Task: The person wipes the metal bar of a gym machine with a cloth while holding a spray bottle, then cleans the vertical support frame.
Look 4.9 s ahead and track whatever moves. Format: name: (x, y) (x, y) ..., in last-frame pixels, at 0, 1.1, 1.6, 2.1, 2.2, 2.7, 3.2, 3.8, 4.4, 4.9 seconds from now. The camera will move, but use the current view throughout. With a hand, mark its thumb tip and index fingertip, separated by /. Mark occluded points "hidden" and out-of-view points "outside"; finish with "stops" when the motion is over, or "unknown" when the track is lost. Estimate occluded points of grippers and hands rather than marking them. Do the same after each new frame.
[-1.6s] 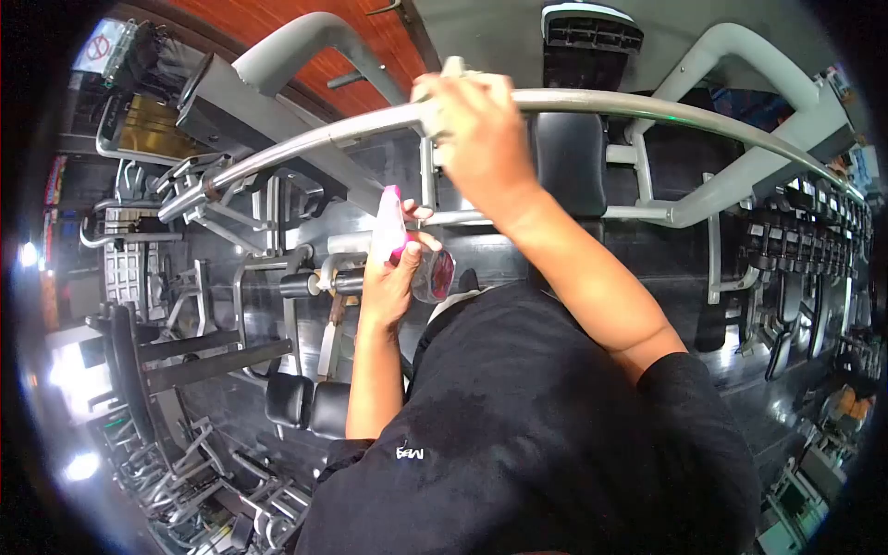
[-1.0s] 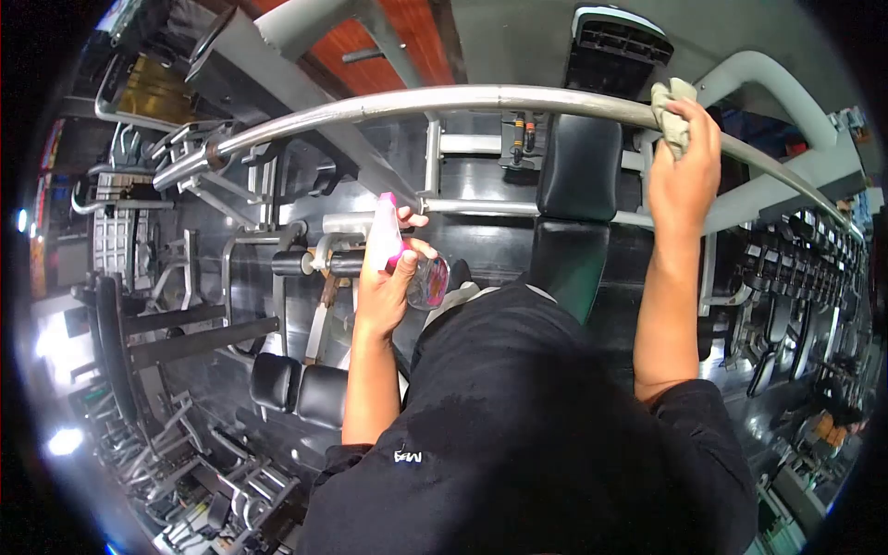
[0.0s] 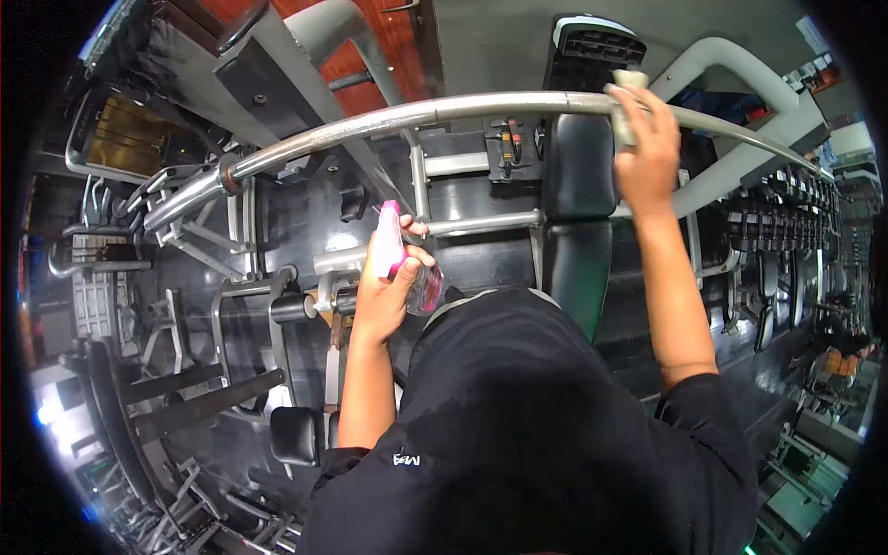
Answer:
beige cleaning cloth: (626, 105) (752, 132) (698, 113) (782, 142) (786, 148) (710, 174) (725, 148) (723, 146) (643, 136) (601, 118)
clear spray bottle with pink and white head: (408, 265) (536, 260) (568, 257) (573, 265) (572, 269) (578, 268) (562, 286) (523, 285) (479, 274) (426, 279)
left hand: (419, 257)/(405, 216) (548, 252)/(515, 200) (580, 245)/(548, 197) (584, 252)/(552, 212) (582, 259)/(549, 218) (587, 255)/(556, 217) (569, 273)/(547, 239) (530, 271)/(501, 228) (486, 258)/(461, 212) (427, 263)/(419, 228)
right hand: (635, 138)/(617, 90) (754, 149)/(756, 125) (699, 129)/(700, 114) (784, 149)/(788, 136) (787, 158)/(792, 150) (732, 173)/(730, 162) (742, 149)/(740, 137) (735, 147)/(731, 131) (668, 137)/(658, 110) (605, 125)/(603, 91)

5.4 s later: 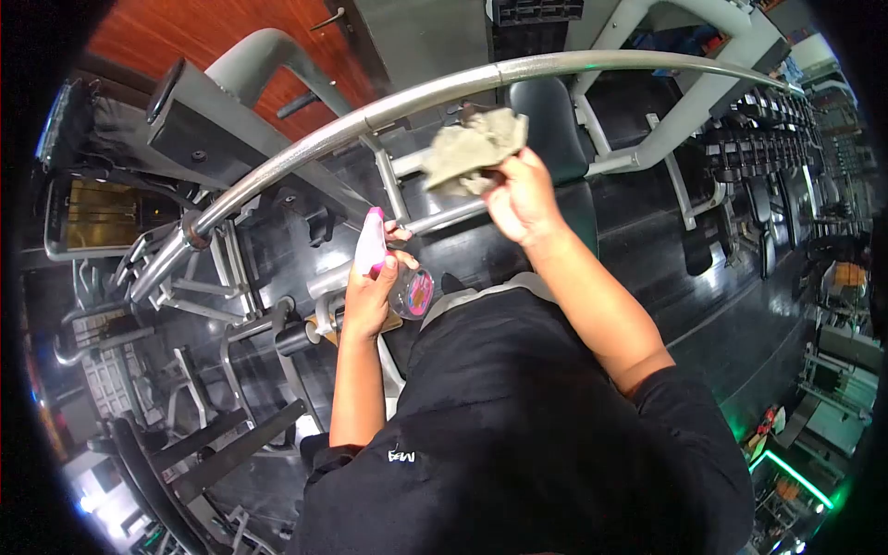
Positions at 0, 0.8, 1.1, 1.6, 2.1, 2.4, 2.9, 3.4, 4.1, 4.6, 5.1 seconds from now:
beige cleaning cloth: (475, 148) (691, 247) (680, 236) (676, 172) (704, 170) (728, 121) (770, 103) (797, 115) (761, 79) (761, 78) (731, 68)
clear spray bottle with pink and white head: (393, 271) (525, 299) (547, 277) (574, 213) (600, 197) (678, 168) (773, 156) (787, 170) (774, 154) (737, 138) (735, 146)
left hand: (394, 253)/(388, 217) (532, 285)/(511, 237) (557, 262)/(535, 216) (592, 207)/(575, 165) (619, 191)/(605, 156) (691, 161)/(671, 132) (777, 150)/(761, 128) (792, 161)/(775, 142) (780, 147)/(761, 120) (745, 133)/(715, 99) (742, 140)/(714, 109)
right hand: (488, 152)/(483, 130) (707, 254)/(700, 230) (697, 239)/(689, 218) (693, 180)/(686, 157) (720, 179)/(713, 155) (742, 127)/(735, 110) (777, 102)/(770, 91) (796, 117)/(796, 105) (761, 83)/(757, 71) (766, 84)/(763, 71) (732, 73)/(727, 58)

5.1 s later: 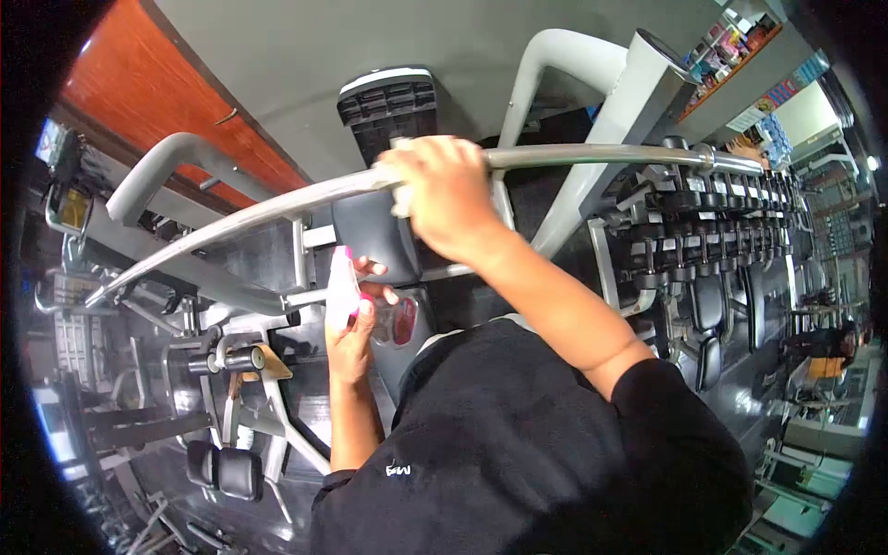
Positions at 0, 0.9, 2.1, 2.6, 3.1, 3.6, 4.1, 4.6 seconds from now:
beige cleaning cloth: (402, 175) (494, 145) (431, 176) (637, 150) (451, 163) (620, 150) (345, 193) (563, 155)
clear spray bottle with pink and white head: (370, 304) (388, 298) (396, 294) (403, 286) (397, 285) (396, 288) (376, 306) (368, 297)
left hand: (371, 298)/(354, 252) (393, 294)/(384, 247) (400, 286)/(391, 240) (406, 275)/(403, 232) (403, 270)/(392, 228) (399, 274)/(389, 232) (374, 291)/(370, 258) (369, 283)/(361, 246)
right hand: (402, 182)/(390, 160) (507, 147)/(485, 133) (442, 181)/(425, 163) (659, 169)/(646, 139) (439, 199)/(430, 182) (625, 161)/(628, 138) (356, 201)/(337, 191) (589, 170)/(567, 140)

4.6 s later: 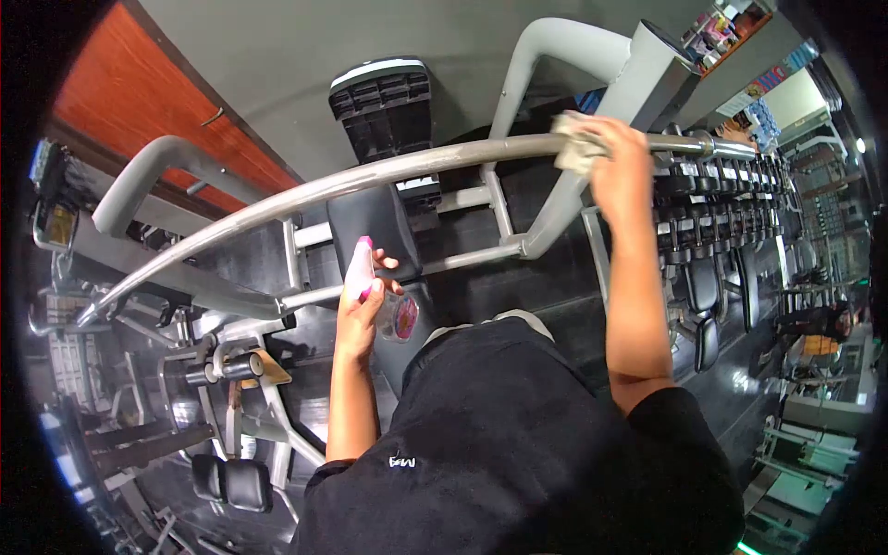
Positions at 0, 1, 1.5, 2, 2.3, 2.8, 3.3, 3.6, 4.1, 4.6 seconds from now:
beige cleaning cloth: (579, 143) (420, 227) (333, 209) (469, 167) (397, 180) (553, 183) (515, 184) (660, 177) (493, 171) (624, 134)
clear spray bottle with pink and white head: (382, 296) (350, 316) (338, 328) (349, 318) (358, 306) (354, 299) (382, 291) (414, 280) (442, 284) (448, 263)
left hand: (383, 280)/(370, 242) (344, 298)/(335, 268) (330, 313)/(315, 282) (342, 303)/(326, 274) (351, 291)/(335, 259) (348, 286)/(337, 253) (379, 275)/(365, 244) (413, 262)/(396, 232) (441, 263)/(417, 232) (450, 242)/(432, 214)
right hand: (604, 158)/(583, 128) (435, 239)/(424, 200) (354, 187)/(323, 184) (490, 157)/(466, 136) (419, 156)/(393, 139) (572, 172)/(558, 164) (542, 168)/(529, 160) (686, 180)/(679, 165) (510, 174)/(500, 154) (655, 152)/(634, 121)

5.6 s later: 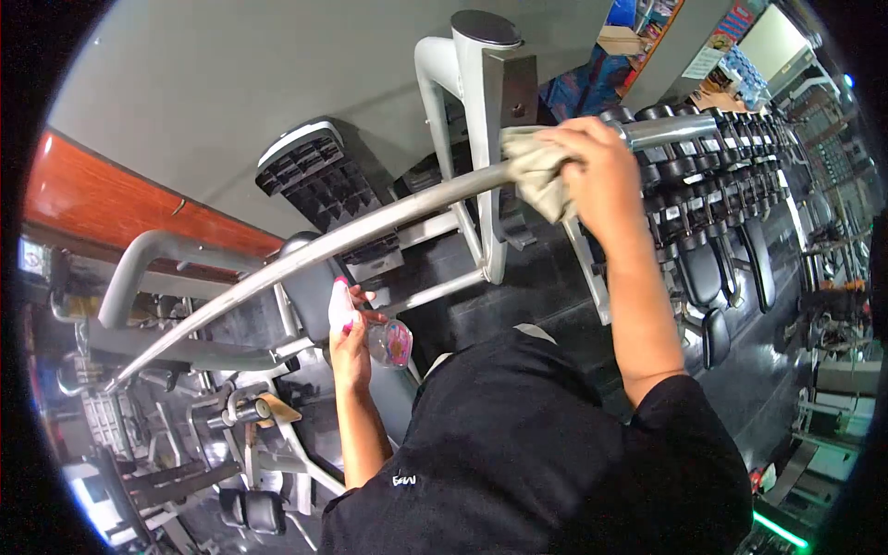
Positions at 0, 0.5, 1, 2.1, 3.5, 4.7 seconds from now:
beige cleaning cloth: (538, 169) (530, 179) (584, 146) (575, 160) (691, 114) (648, 127)
clear spray bottle with pink and white head: (369, 327) (441, 317) (448, 297) (465, 285) (595, 254) (607, 243)
left hand: (358, 312)/(344, 280) (432, 300)/(414, 274) (447, 283)/(426, 253) (470, 277)/(451, 233) (600, 242)/(570, 215) (609, 229)/(586, 200)
right hand: (573, 167)/(547, 143) (546, 176)/(531, 166) (611, 145)/(591, 126) (593, 157)/(584, 138) (705, 118)/(700, 100) (652, 150)/(650, 115)

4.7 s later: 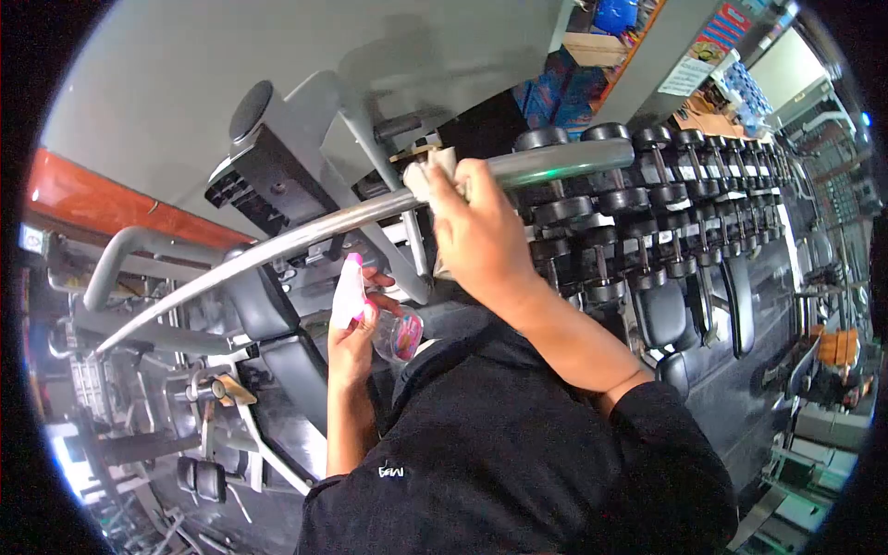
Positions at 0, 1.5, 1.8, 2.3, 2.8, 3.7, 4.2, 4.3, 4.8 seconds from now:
beige cleaning cloth: (430, 180) (594, 169) (442, 196) (614, 175) (450, 214) (501, 228) (597, 198) (562, 207) (635, 159)
clear spray bottle with pink and white head: (377, 316) (393, 311) (397, 311) (399, 309) (400, 312) (419, 315) (416, 322) (416, 322) (427, 317)
left hand: (375, 304)/(369, 266) (393, 298)/(385, 261) (397, 296)/(391, 260) (401, 297)/(398, 261) (400, 299)/(398, 260) (420, 302)/(414, 265) (415, 308)/(410, 272) (416, 309)/(410, 273) (429, 304)/(419, 266)
right hand: (441, 208)/(432, 164) (601, 174)/(609, 145) (462, 232)/(455, 197) (619, 177)/(636, 162) (466, 235)/(462, 214) (512, 201)/(504, 196) (617, 178)/(607, 172) (583, 177)/(571, 170) (633, 150)/(632, 152)

